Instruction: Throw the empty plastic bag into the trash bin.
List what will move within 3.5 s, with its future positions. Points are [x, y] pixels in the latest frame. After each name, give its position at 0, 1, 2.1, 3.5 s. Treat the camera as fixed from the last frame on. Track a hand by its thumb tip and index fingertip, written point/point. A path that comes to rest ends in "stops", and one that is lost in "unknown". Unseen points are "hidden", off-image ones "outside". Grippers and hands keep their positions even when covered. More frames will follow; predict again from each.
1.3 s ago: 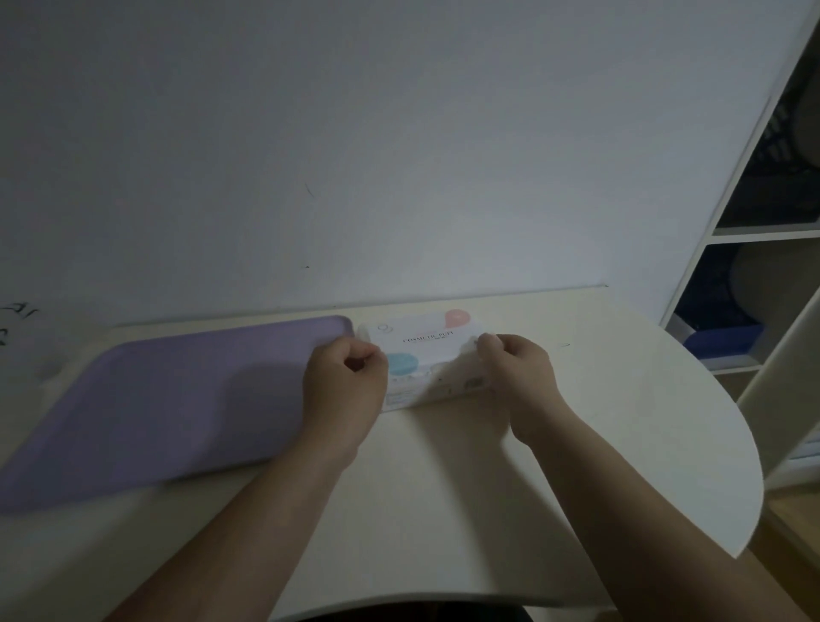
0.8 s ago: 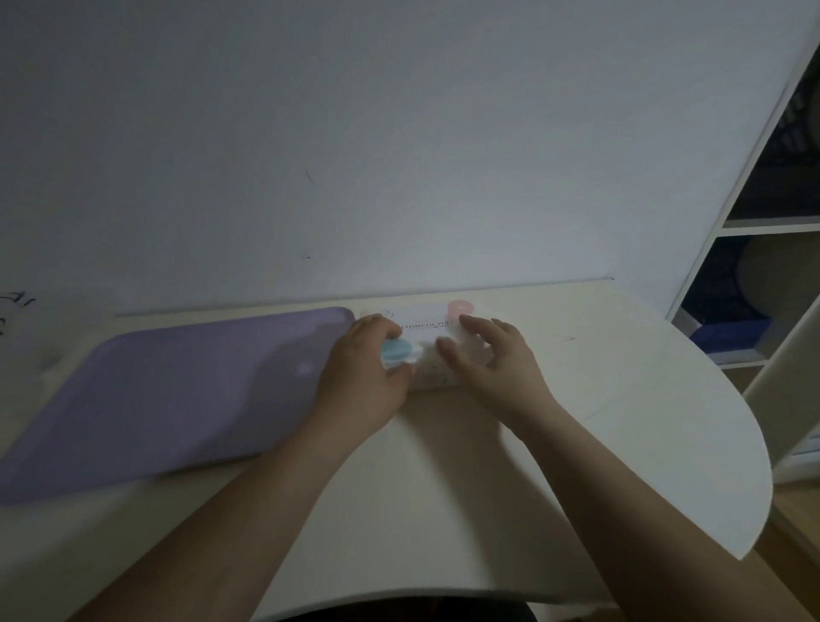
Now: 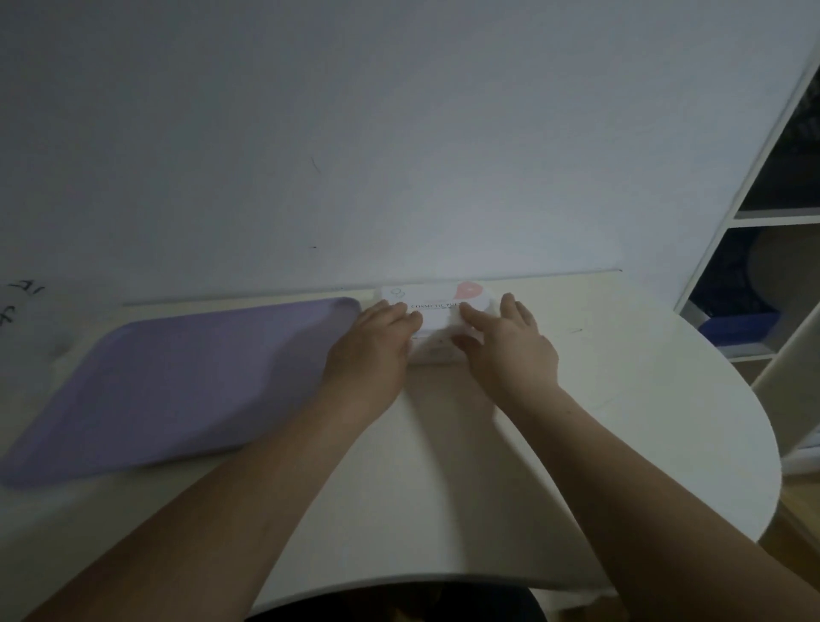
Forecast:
translucent plastic bag with black characters: [28, 314] outside [101, 250] outside
left hand: [405, 341]/[417, 321] [82, 401]/[39, 391] [150, 280]/[152, 300] outside
right hand: [457, 332]/[464, 301] [156, 378]/[145, 384] [165, 258]/[182, 289] outside

